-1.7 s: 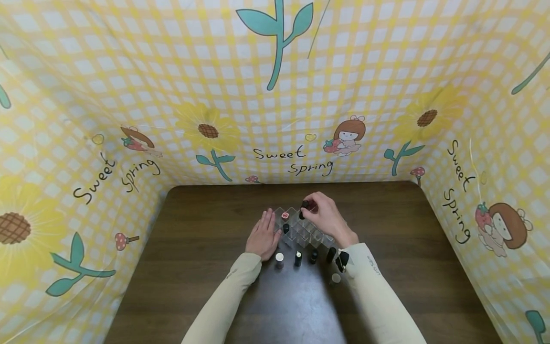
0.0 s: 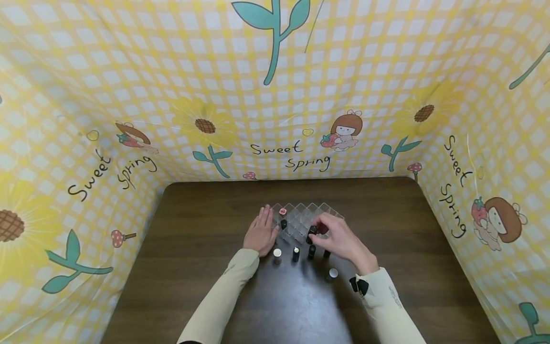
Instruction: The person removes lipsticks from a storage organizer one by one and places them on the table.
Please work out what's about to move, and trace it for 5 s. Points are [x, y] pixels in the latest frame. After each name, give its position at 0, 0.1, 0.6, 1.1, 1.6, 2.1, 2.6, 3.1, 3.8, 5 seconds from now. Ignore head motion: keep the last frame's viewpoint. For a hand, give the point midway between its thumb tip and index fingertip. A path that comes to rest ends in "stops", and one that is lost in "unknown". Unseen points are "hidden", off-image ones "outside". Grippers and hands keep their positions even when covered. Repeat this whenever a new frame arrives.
black lipstick tube: [311, 233] [311, 234] [314, 245] [315, 254] [315, 261] [315, 265] [315, 268] stops
right hand: [302, 232] [302, 234] [304, 244] [304, 253] [304, 261] [305, 265] stops

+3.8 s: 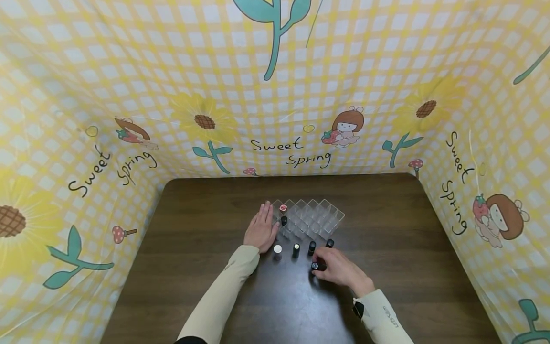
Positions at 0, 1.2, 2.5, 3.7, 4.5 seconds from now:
right hand: [304, 267] [304, 264] [284, 218] [273, 218] [272, 219]

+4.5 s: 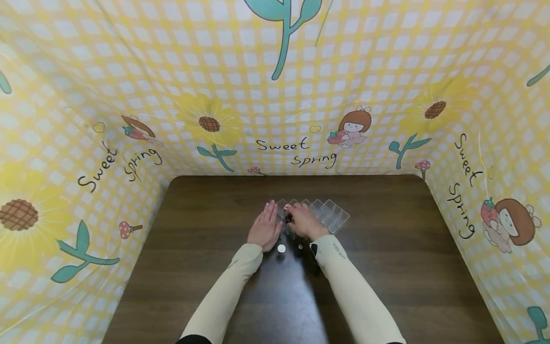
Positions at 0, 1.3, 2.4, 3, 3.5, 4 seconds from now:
right hand: [277, 218] [278, 217] [278, 211] [279, 210] stops

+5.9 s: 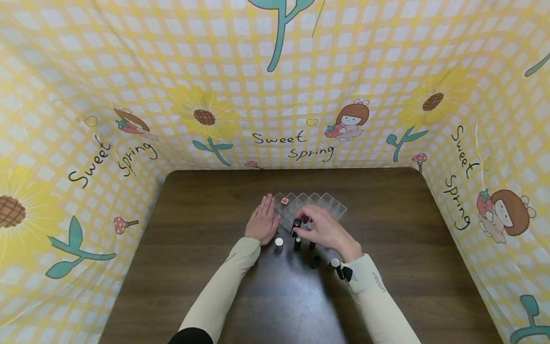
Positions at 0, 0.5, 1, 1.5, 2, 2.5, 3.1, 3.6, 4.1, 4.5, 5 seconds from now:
black lipstick tube: [297, 226] [296, 235] [297, 242] [297, 248] [297, 253] [298, 256] stops
right hand: [286, 225] [286, 234] [289, 239] [288, 246] [287, 251] [289, 254] stops

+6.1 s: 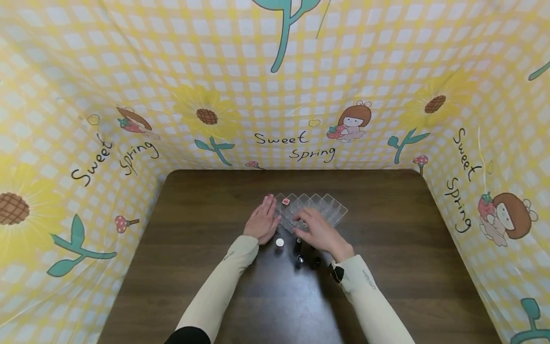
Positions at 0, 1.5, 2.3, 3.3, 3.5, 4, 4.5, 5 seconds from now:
right hand: [285, 224] [277, 203] stops

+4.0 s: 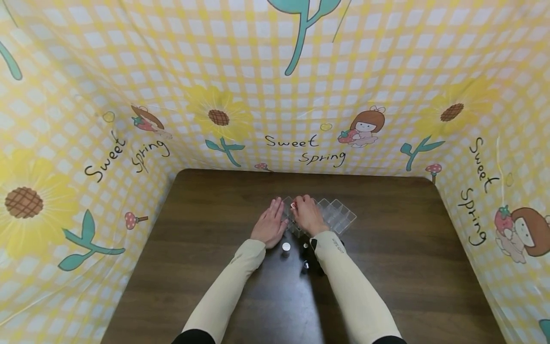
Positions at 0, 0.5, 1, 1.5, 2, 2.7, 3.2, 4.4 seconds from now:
lipstick with red square end: [293, 205] [294, 205] [293, 205] [295, 203] [295, 200] [297, 195] [296, 194] [296, 204]
right hand: [284, 205] [284, 204] [284, 206] [284, 204] [284, 200] [286, 195] [285, 194] [284, 205]

